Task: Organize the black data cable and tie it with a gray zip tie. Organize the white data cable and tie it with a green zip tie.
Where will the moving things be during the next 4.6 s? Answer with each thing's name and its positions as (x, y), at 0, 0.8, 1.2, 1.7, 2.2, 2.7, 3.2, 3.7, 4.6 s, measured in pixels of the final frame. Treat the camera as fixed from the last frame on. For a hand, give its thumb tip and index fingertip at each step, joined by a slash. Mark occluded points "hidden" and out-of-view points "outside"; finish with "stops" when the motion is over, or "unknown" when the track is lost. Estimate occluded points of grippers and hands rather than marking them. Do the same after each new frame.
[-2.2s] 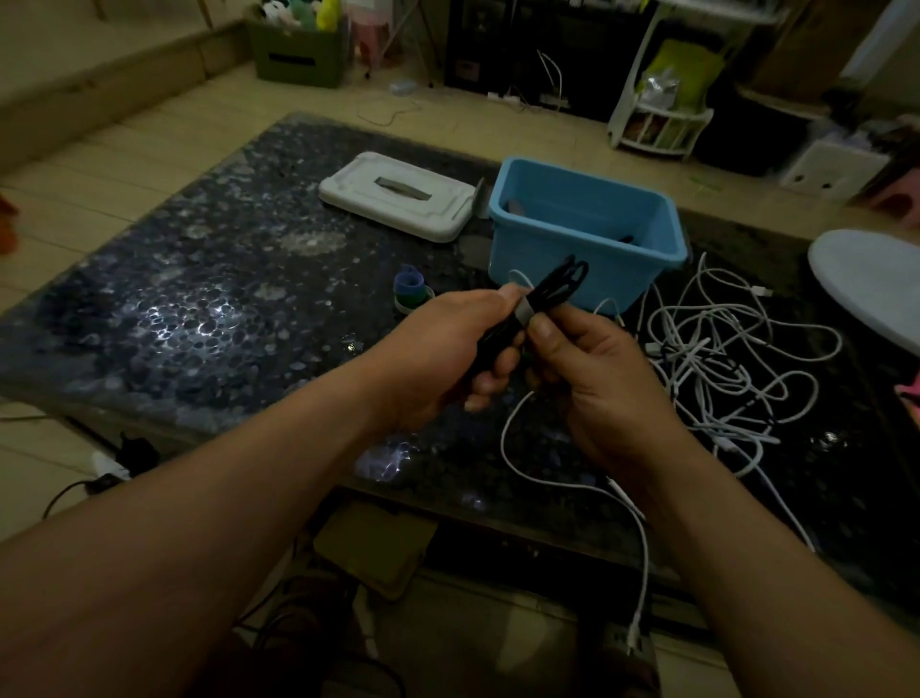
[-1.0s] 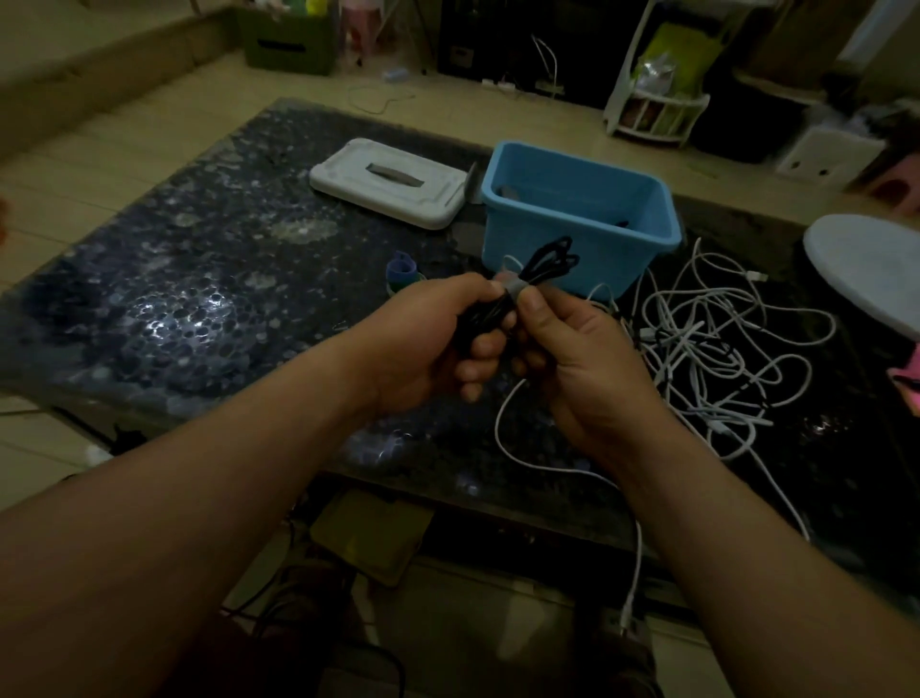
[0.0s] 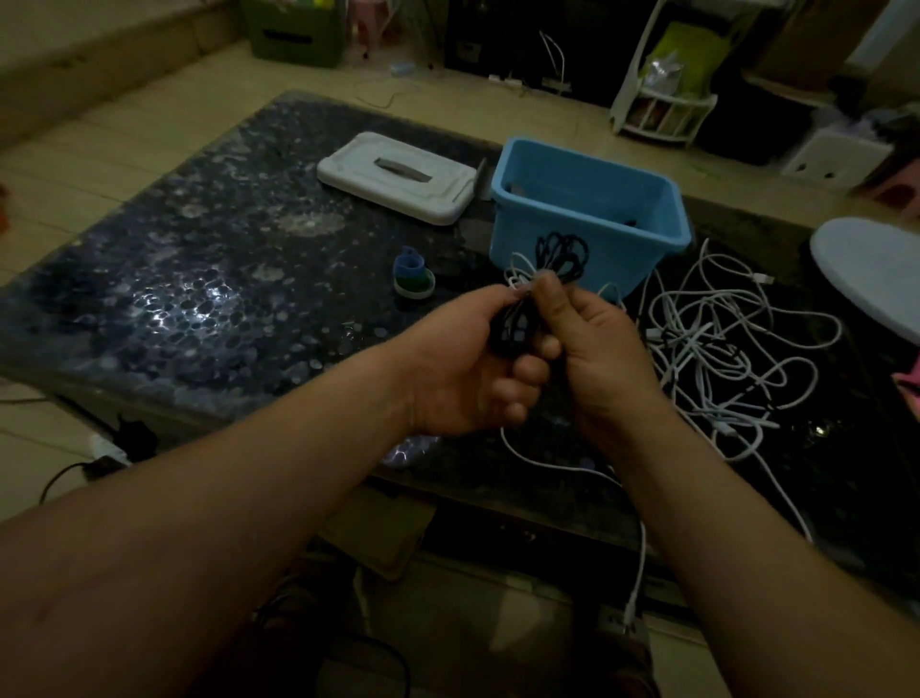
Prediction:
black data cable: (538, 292) (594, 277) (514, 277) (537, 316) (561, 333) stops
white data cable: (551, 465) (551, 465) (551, 465) (551, 465) (551, 465) (559, 472) (561, 364) (541, 274) (495, 295)
left hand: (535, 301)/(551, 353) (503, 290)/(501, 313) (489, 293)/(490, 310) (503, 311)/(503, 329) (548, 355)/(545, 367) (553, 429)/(546, 438) (568, 392)/(575, 377) (518, 251)/(536, 273) (510, 285)/(525, 326)
right hand: (540, 277)/(520, 309) (590, 271)/(579, 278) (531, 290)/(521, 269) (546, 326)/(525, 306) (621, 429)/(619, 432) (621, 510)/(625, 469) (571, 353)/(570, 348) (549, 321)/(521, 302) (497, 361)/(491, 345)

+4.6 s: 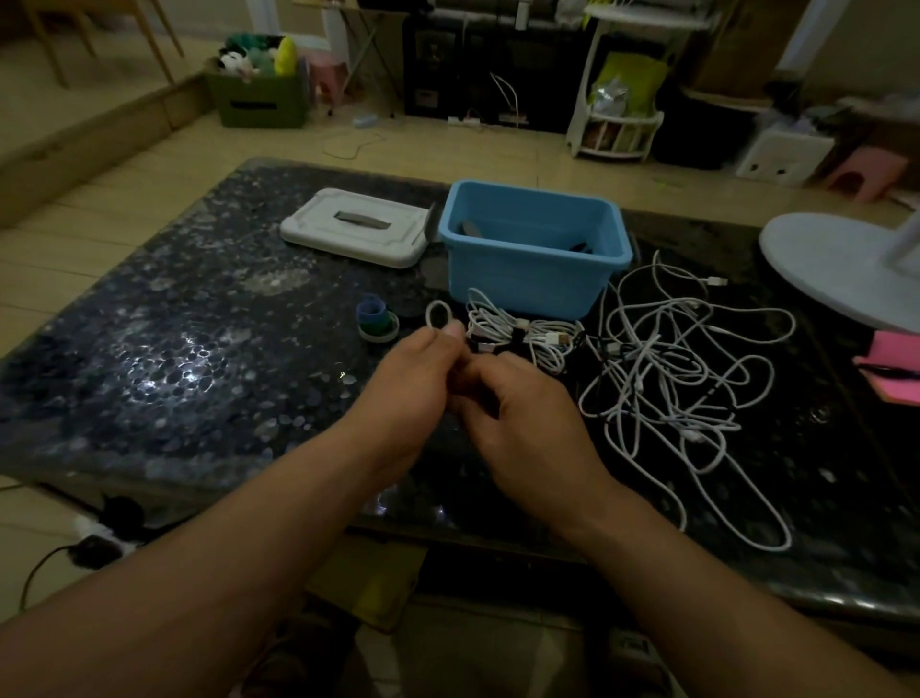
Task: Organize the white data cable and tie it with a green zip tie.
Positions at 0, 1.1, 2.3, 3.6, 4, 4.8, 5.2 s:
white data cable: (446, 334) (496, 352) (453, 356) (549, 371) (462, 330) (411, 351) (520, 409)
left hand: (456, 324)/(475, 360) (508, 361)/(503, 375) (452, 319)/(467, 347) (553, 411)/(560, 445) (489, 325)/(478, 363) (432, 310)/(428, 332) (539, 392)/(546, 439)
right hand: (452, 398)/(444, 383) (507, 353)/(520, 360) (481, 375)/(499, 400) (569, 315)/(566, 323) (503, 378)/(518, 414) (515, 446)/(546, 466) (554, 391)/(555, 408)

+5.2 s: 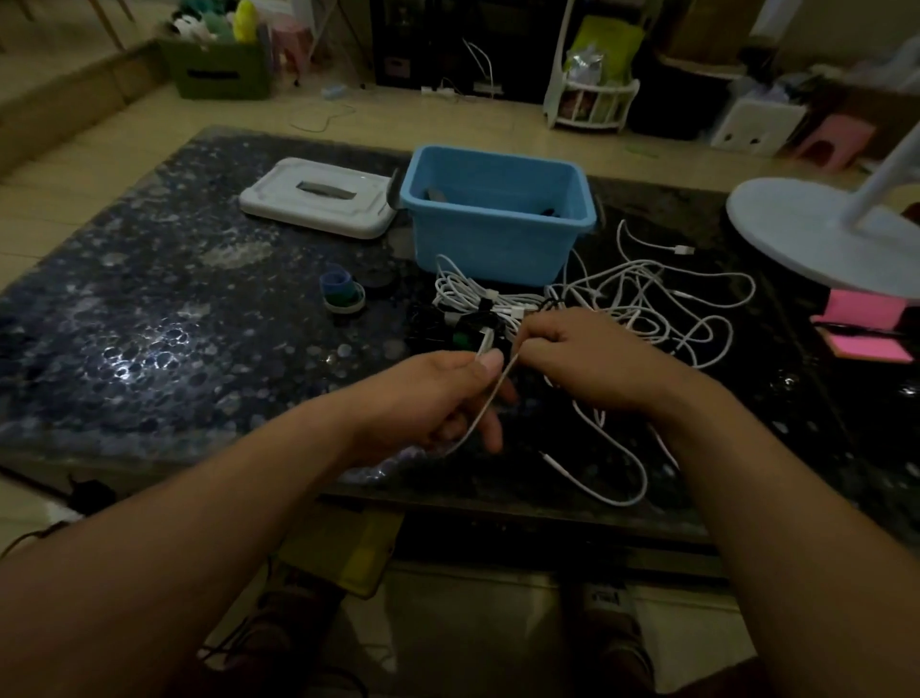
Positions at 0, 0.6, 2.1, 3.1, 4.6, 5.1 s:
white data cable: (483, 371) (414, 308) (476, 341) (524, 300) (412, 330) (242, 282)
roll of colored cable ties: (342, 291) (342, 291) (342, 291) (342, 291) (342, 291) (322, 293)
left hand: (498, 351)/(507, 398) (430, 296)/(423, 327) (492, 325)/(492, 363) (539, 278)/(530, 302) (420, 339)/(427, 344) (264, 285)/(277, 299)
right hand: (515, 351)/(516, 368) (534, 292)/(536, 315) (502, 335)/(503, 342) (611, 303)/(609, 296) (399, 314)/(420, 319) (355, 297)/(328, 285)

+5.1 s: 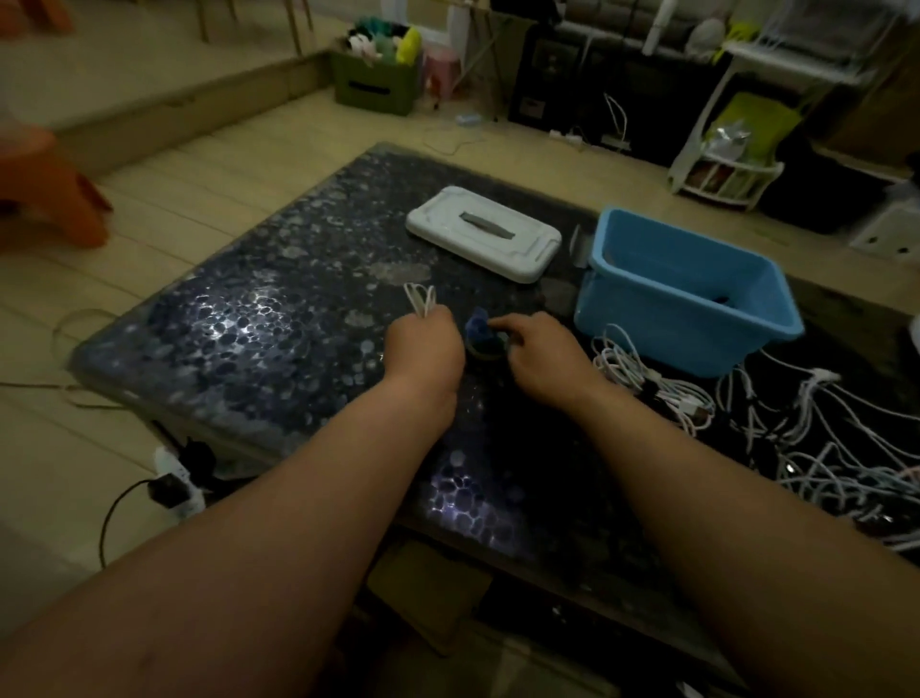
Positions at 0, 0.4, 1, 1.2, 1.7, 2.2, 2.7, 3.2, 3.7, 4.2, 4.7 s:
white data cable: (423, 309) (402, 329) (421, 341) (430, 339) (480, 333) (462, 343) (609, 409) (591, 385) (635, 392) (617, 385) (662, 411)
roll of colored cable ties: (484, 334) (465, 389) (467, 371) (473, 364) (522, 365) (489, 363) (456, 360) stops
green cable tie: hidden hidden hidden hidden hidden (557, 350) (596, 379) (640, 412) (663, 426) (695, 389) (673, 410)
left hand: (446, 319)/(444, 331) (427, 338)/(427, 349) (437, 364)/(434, 373) (444, 362)/(442, 369) (497, 336)/(481, 351) (474, 354)/(452, 363) (633, 431)/(622, 451) (602, 398)/(601, 417) (657, 406)/(656, 419) (636, 392)/(648, 414) (663, 452)/(681, 452)
right hand: (515, 346)/(487, 325) (523, 368)/(506, 363) (498, 397)/(499, 405) (507, 384)/(508, 387) (540, 371)/(549, 371) (562, 354)/(578, 359) (633, 438)/(655, 452) (653, 389)/(660, 389) (670, 405)/(688, 413) (695, 401)/(684, 416) (681, 415)/(669, 432)

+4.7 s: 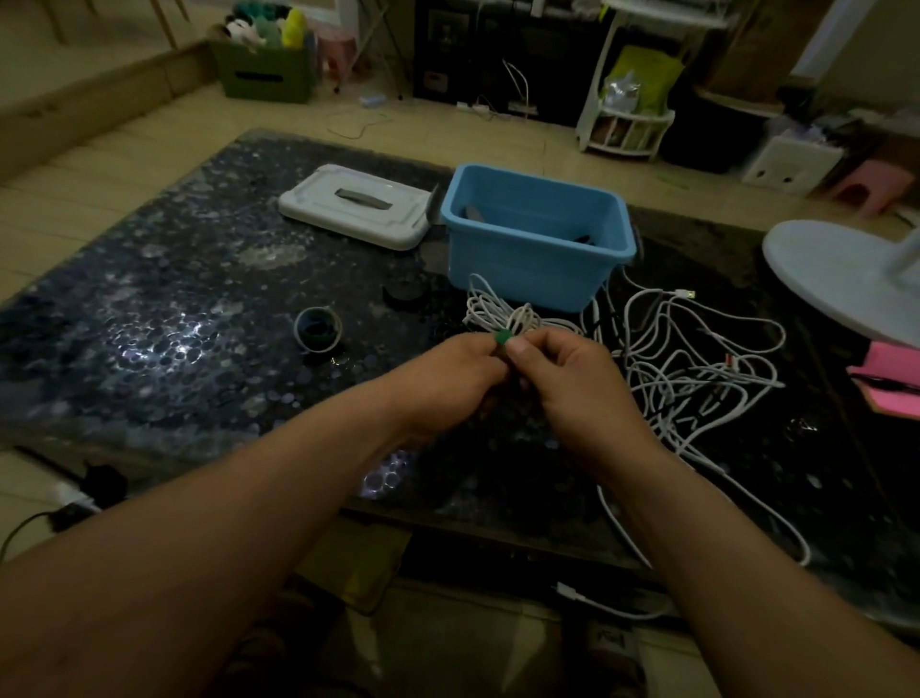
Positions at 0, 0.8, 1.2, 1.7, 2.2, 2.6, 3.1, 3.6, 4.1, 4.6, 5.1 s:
white data cable: (503, 343) (513, 337) (506, 323) (506, 305) (517, 322) (516, 318) (513, 312) (519, 314) (507, 317) (540, 301) (473, 383)
green cable tie: (503, 338) (503, 333) (503, 330) (508, 306) (511, 324) (515, 317) (515, 309) (521, 314) (508, 315) (495, 354) (484, 384)
left hand: (506, 379)/(527, 377) (495, 342)/(505, 373) (486, 322)/(521, 333) (498, 293)/(525, 285) (511, 345)/(506, 330) (506, 321)/(510, 325) (498, 303)/(517, 328) (520, 336)/(512, 332) (494, 329)/(502, 341) (489, 287)/(504, 323) (411, 268)/(431, 280)
right hand: (512, 342)/(501, 359) (508, 347)/(502, 383) (511, 339)/(502, 346) (515, 319)/(496, 328) (518, 326)/(502, 335) (525, 329)/(513, 333) (520, 322)/(528, 324) (526, 314)/(514, 325) (514, 332)/(500, 314) (555, 286)/(540, 278) (482, 390)/(483, 377)

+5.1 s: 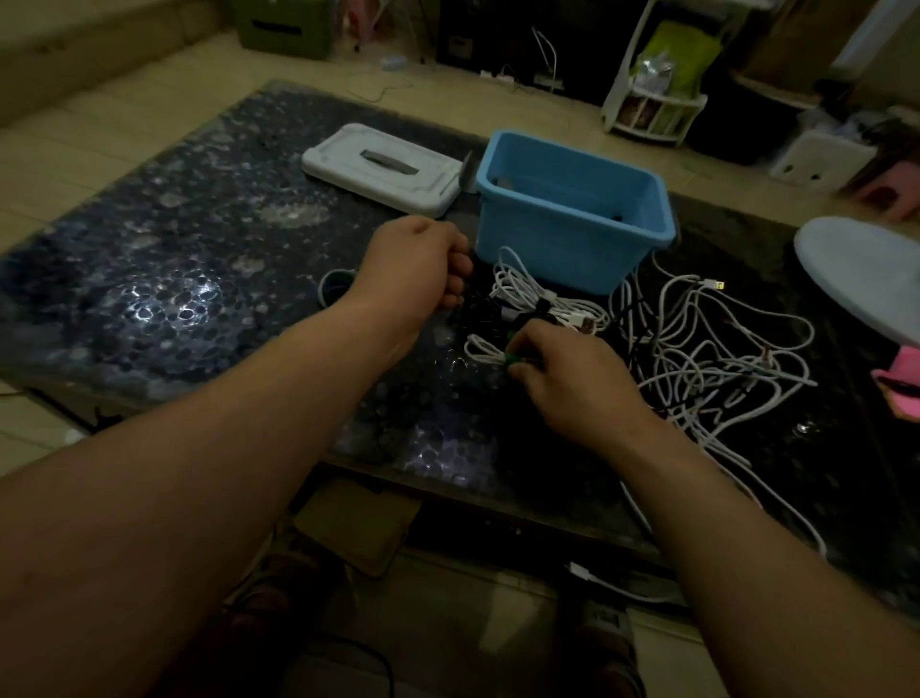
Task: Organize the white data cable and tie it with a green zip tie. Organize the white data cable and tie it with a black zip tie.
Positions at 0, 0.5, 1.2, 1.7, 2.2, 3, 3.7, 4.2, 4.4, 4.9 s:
white data cable: (506, 357) (499, 329) (529, 352) (529, 352) (529, 352) (529, 352) (529, 352) (529, 352) (529, 352) hidden
green cable tie: (513, 360) (509, 333) (510, 339) (510, 344) (510, 344) (510, 344) (510, 344) (510, 344) (510, 344) hidden
white data cable: hidden hidden (665, 507) (647, 414) (529, 285) (475, 342) (560, 339) (495, 284) (536, 285) (547, 341)
left hand: (447, 235)/(467, 248) (464, 245)/(481, 260) (611, 365)/(604, 385) (648, 446)/(600, 423) (513, 263)/(525, 299) (480, 253)/(497, 263) (556, 358)/(553, 377) (517, 274)/(483, 296) (532, 275)/(512, 324) (557, 290)/(550, 315)
right hand: (508, 366)/(510, 353) (508, 344)/(519, 334) (622, 506)/(664, 514) (635, 375)/(633, 386) (574, 322)/(566, 308) (529, 399)/(546, 421) (552, 342)/(572, 373) (614, 343)/(620, 361) (596, 329)/(596, 325) (559, 380)/(551, 374)

